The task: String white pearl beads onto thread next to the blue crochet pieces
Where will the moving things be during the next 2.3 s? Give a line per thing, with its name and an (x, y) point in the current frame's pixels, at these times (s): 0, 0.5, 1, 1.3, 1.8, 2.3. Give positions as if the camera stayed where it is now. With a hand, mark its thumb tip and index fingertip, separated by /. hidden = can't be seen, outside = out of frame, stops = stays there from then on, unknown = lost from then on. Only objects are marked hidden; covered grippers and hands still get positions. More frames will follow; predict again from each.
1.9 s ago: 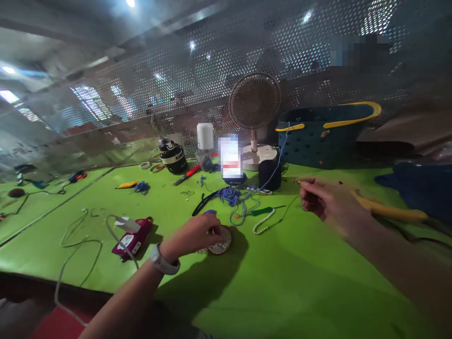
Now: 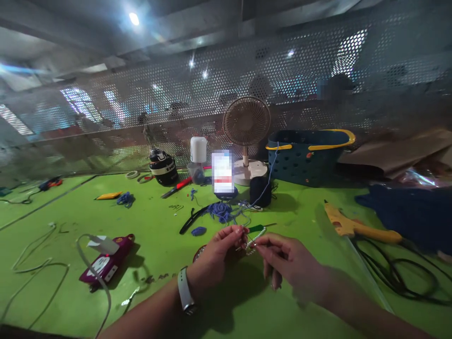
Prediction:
thin needle with thread: (252, 245) (257, 242) (249, 243) (291, 205) (306, 189) (310, 186)
left hand: (242, 231)/(243, 233) (252, 242)/(253, 243) (257, 256)/(259, 260) (262, 267)/(263, 269) (251, 264)/(259, 253) (211, 258)/(214, 259)
right hand: (254, 249)/(252, 253) (255, 244)/(248, 234) (255, 254)/(245, 249) (284, 207)/(284, 221) (305, 189)/(306, 193) (314, 187)/(311, 188)

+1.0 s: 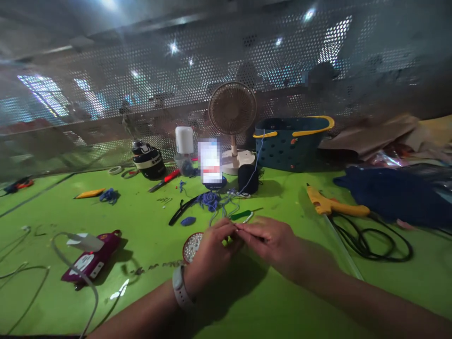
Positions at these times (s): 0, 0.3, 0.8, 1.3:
thin needle with thread: (235, 227) (273, 187) (289, 173) (292, 169)
left hand: (244, 239)/(246, 242) (249, 248)/(250, 250) (239, 247)/(247, 236) (201, 245)/(204, 246)
right hand: (241, 236)/(233, 233) (267, 189)/(267, 203) (288, 173)/(289, 176) (296, 170)/(293, 171)

